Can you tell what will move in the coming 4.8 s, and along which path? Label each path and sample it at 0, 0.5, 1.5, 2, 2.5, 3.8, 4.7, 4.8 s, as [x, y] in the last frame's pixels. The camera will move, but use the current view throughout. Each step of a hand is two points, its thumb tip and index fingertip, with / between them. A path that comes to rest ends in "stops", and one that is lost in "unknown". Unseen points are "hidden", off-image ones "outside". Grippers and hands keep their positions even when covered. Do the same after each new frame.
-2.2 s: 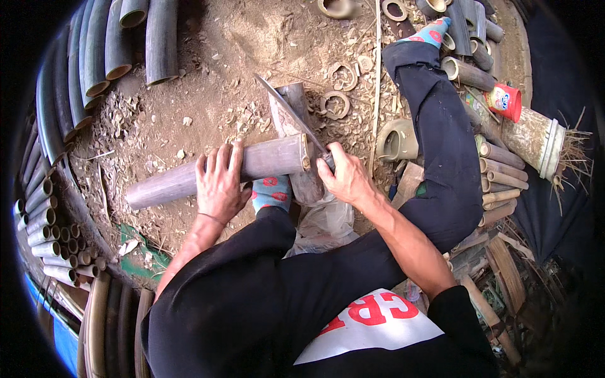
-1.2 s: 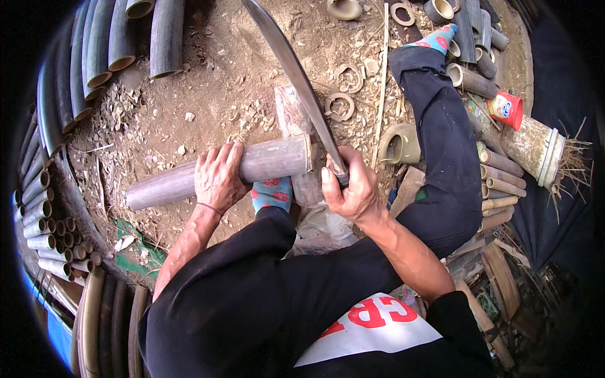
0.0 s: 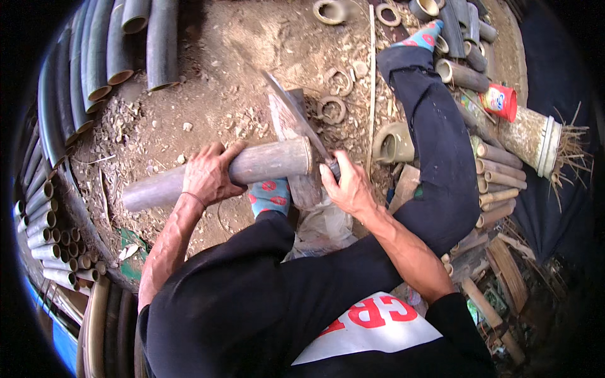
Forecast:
machete: [302, 121] [292, 104] [295, 106] [299, 84] [298, 124] [298, 126] [299, 89] [291, 125]
left hand: [239, 190]/[241, 147] [238, 183]/[235, 150] [238, 180]/[232, 150] [233, 191]/[232, 151] [239, 186]/[236, 151] [232, 191]/[236, 150] [231, 178]/[232, 150] [232, 176]/[232, 149]

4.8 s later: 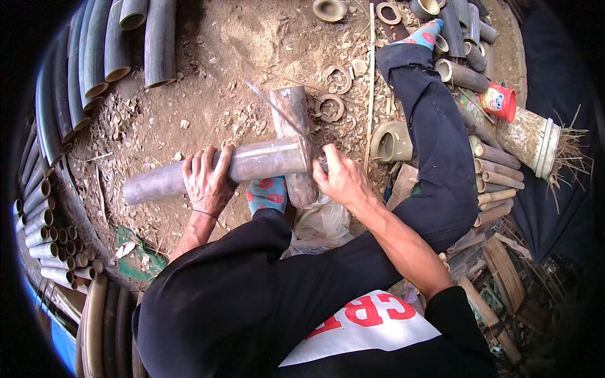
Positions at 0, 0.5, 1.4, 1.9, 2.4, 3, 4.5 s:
machete: [288, 121] [295, 113] [297, 86] [299, 123] [338, 103] [338, 103] [323, 94]
short grey bamboo tube: [217, 169] [220, 167] [215, 171] [216, 170] [221, 63] outside outside
left hand: [229, 173]/[229, 145] [232, 182]/[230, 140] [231, 174]/[223, 149] [229, 173]/[222, 150] [228, 53]/[198, 27] [227, 172]/[225, 166] [186, 96]/[148, 93]
right hand: [319, 162]/[327, 150] [320, 161]/[329, 153] [315, 162]/[325, 150] [317, 159]/[327, 150] [266, 191]/[284, 130] outside [336, 140]/[349, 120]

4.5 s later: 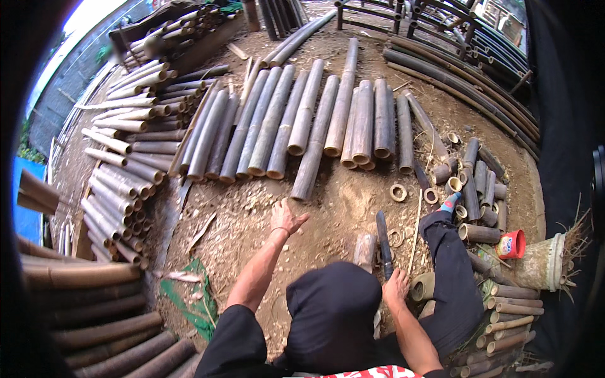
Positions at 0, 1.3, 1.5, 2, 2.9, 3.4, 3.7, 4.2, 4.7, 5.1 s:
machete: [385, 248] [383, 255] [383, 255] [383, 252] [364, 253] [363, 245] [365, 251] [371, 228] [362, 254] [364, 251]
long grey bamboo tube: [317, 137] [288, 202] [295, 221] [294, 267] [306, 261] stops
left hand: [308, 216]/[284, 199] [280, 239]/[266, 213] [275, 252]/[275, 221] [282, 282]/[294, 252] [313, 284]/[316, 264] [314, 284]/[316, 266] [314, 282]/[318, 262] stops
right hand: [385, 281]/[397, 269] [353, 295]/[377, 277] [352, 296]/[375, 277] [384, 288]/[397, 271] [375, 281]/[381, 273] [372, 276]/[379, 270] [373, 276]/[379, 271] [375, 269]/[381, 263] [372, 278]/[379, 273] [373, 274]/[379, 269]

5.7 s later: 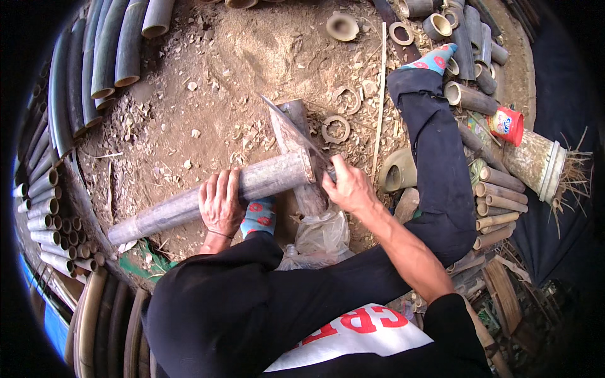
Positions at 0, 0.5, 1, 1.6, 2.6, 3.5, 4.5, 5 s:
machete: [302, 137] [305, 140] [295, 126] [300, 137] [294, 118] [305, 139] [296, 115] [308, 146]
left hand: [240, 193]/[234, 167] [245, 205]/[241, 168] [245, 207]/[238, 174] [245, 196]/[238, 168] [227, 199]/[225, 167] [227, 191]/[225, 164] [232, 203]/[233, 166] [236, 198]/[232, 163]
right hand: [322, 175]/[330, 165] [321, 173]/[333, 166] [319, 183]/[327, 168] [325, 181]/[333, 170] [321, 188]/[330, 169] [325, 178]/[334, 170] [319, 181]/[330, 163] [320, 184]/[330, 169]

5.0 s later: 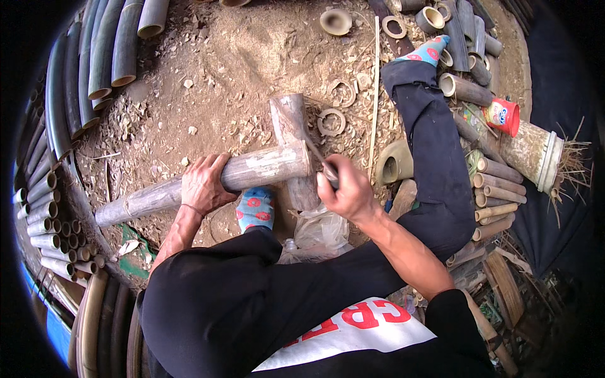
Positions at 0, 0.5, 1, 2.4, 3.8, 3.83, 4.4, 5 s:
machete: [304, 137] [300, 128] [299, 95] [292, 136] [304, 139] [300, 135] [294, 100] [303, 128]
long grey bamboo tube: [205, 183] [206, 184] [206, 189] [209, 192] [208, 193] stops
left hand: [234, 193]/[230, 158] [235, 189]/[229, 156] [233, 187]/[226, 159] [241, 191]/[237, 160] [239, 186]/[233, 158] [239, 185]/[233, 157] [242, 203]/[235, 166] [244, 201]/[238, 164]

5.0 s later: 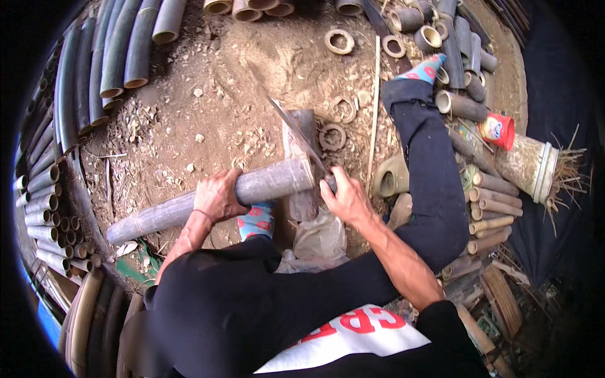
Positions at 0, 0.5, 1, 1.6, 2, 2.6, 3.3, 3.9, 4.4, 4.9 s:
machete: [302, 142] [318, 141] [318, 147] [310, 148] [315, 143] [362, 125] [344, 121] stops
long grey bamboo tube: [210, 200] [205, 201] [194, 170] [196, 174] [198, 171] [188, 167] [179, 43] outside stops
pale bamboo tube: [170, 20] [170, 20] [170, 20] [170, 20] [170, 20] [170, 20] [170, 20] outside [160, 15] [176, 156]
left hand: [245, 210]/[239, 175] [231, 198]/[223, 168] [201, 186]/[214, 152] [201, 189]/[211, 154] [205, 188]/[215, 155] [173, 186]/[171, 159] [136, 35]/[155, 33] [163, 46]/[159, 41] [160, 104]/[156, 110] [192, 278]/[186, 275]
right hand: [323, 182]/[330, 171] [332, 188]/[341, 175] [341, 193]/[348, 178] [333, 190]/[342, 178] [339, 185]/[346, 170] [357, 162]/[368, 147] [207, 201]/[229, 142] [210, 57]/[229, 18] [341, 175]/[357, 158] [347, 171]/[362, 152]

